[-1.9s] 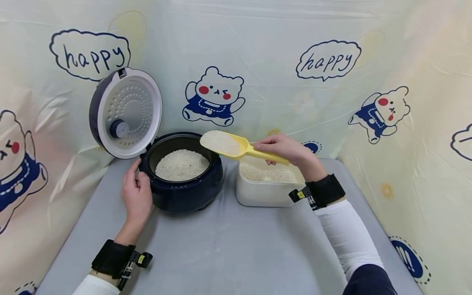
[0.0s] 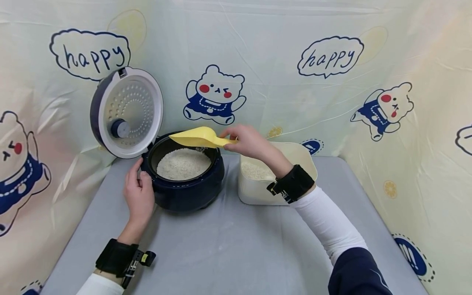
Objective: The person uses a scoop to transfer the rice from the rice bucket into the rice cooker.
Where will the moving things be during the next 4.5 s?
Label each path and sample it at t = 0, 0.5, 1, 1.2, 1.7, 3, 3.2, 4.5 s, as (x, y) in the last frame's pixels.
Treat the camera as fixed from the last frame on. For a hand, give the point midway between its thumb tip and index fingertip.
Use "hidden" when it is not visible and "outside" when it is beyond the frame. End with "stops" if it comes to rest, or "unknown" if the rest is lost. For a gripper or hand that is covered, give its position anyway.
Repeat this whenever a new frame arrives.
yellow plastic scoop: (207, 138) (217, 142) (258, 149) (273, 156) (297, 167) (274, 173) (273, 173) (274, 166)
right hand: (215, 143) (225, 145) (267, 154) (282, 161) (302, 169) (277, 174) (276, 174) (280, 167)

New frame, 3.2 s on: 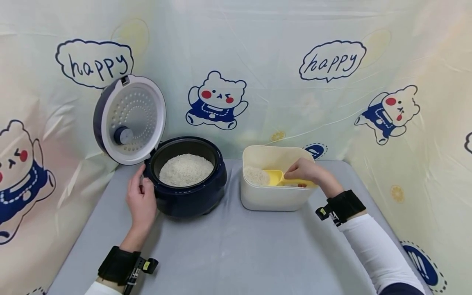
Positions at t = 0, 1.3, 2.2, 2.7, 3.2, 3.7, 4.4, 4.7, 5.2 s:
yellow plastic scoop: (276, 178) (276, 171) (275, 162) (238, 152) (208, 157) (209, 150) (208, 144) (211, 147) (225, 153)
right hand: (279, 179) (283, 171) (284, 164) (245, 154) (214, 157) (214, 153) (215, 152) (219, 156) (233, 164)

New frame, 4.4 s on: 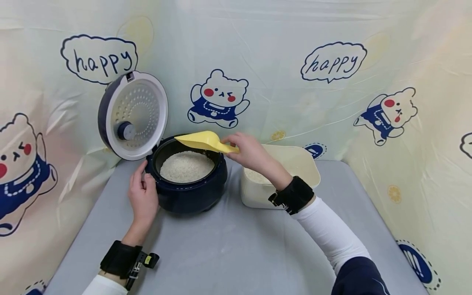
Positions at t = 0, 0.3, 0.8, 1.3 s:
yellow plastic scoop: (210, 142) (213, 145) (227, 150) (254, 183)
right hand: (217, 149) (221, 153) (235, 162) (264, 199)

